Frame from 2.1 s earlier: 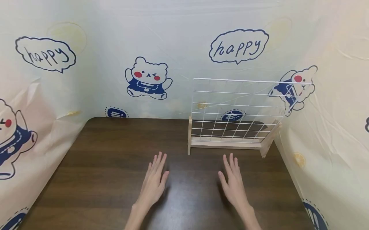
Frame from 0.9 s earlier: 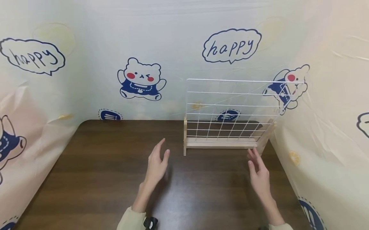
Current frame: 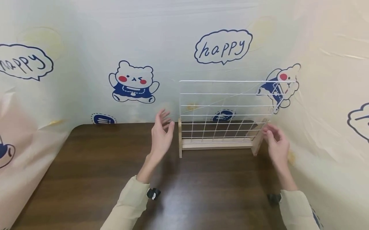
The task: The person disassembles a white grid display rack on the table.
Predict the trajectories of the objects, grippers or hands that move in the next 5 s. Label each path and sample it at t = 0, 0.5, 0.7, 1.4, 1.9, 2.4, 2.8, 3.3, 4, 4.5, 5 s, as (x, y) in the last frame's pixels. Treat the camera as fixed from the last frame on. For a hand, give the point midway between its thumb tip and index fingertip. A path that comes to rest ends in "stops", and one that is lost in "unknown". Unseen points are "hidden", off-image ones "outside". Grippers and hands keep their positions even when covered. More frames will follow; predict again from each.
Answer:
left hand: (164, 115) (169, 107) (174, 109) (178, 110) (178, 110) (178, 110) (178, 108) (178, 108) (177, 107) stops
right hand: (263, 128) (273, 116) (274, 111) (270, 107) (268, 109) (267, 109) (267, 108) (267, 106) (269, 105) (269, 106) (271, 103)

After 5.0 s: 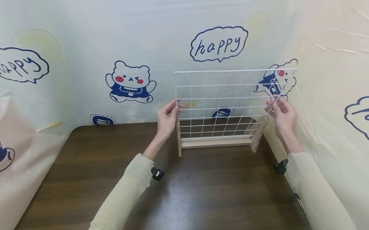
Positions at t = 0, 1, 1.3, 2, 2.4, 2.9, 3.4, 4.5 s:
white wire grid panel: (224, 106) (225, 100) (226, 98) (226, 93) (227, 91) (227, 88) (228, 84) (230, 74)
left hand: (173, 103) (174, 95) (174, 92) (173, 87) (173, 83) (172, 81) (171, 77) (171, 65)
right hand: (269, 100) (274, 92) (275, 90) (279, 83) (280, 80) (282, 77) (285, 73) (291, 62)

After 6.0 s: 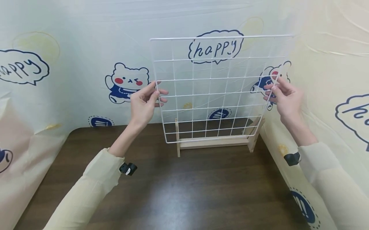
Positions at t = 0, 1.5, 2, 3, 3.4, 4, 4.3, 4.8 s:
white wire grid panel: (214, 94) (201, 118) (193, 125) (183, 136) (186, 141) (179, 145) (175, 149) (169, 151)
left hand: (155, 85) (144, 107) (138, 111) (130, 123) (134, 128) (125, 130) (123, 134) (117, 137)
right hand: (267, 80) (245, 106) (237, 114) (227, 124) (227, 129) (220, 133) (217, 136) (211, 138)

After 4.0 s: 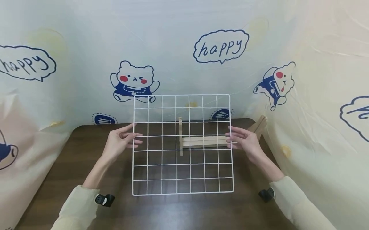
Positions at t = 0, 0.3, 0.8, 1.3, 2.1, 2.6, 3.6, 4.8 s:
white wire grid panel: (182, 144) (179, 147) (173, 149) (164, 153) (147, 154) (136, 155) (124, 161) (128, 165)
left hand: (130, 128) (128, 132) (122, 135) (114, 137) (95, 141) (83, 141) (73, 144) (82, 152)
right hand: (224, 132) (220, 135) (214, 137) (207, 140) (191, 140) (180, 142) (164, 149) (166, 155)

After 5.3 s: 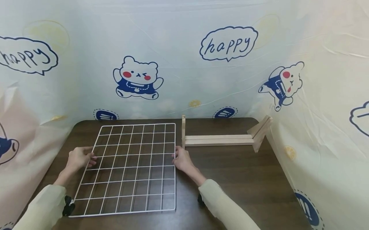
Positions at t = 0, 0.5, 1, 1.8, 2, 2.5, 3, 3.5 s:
left hand: (86, 151) (87, 153) (88, 155) (89, 156) (89, 158) (88, 159) stops

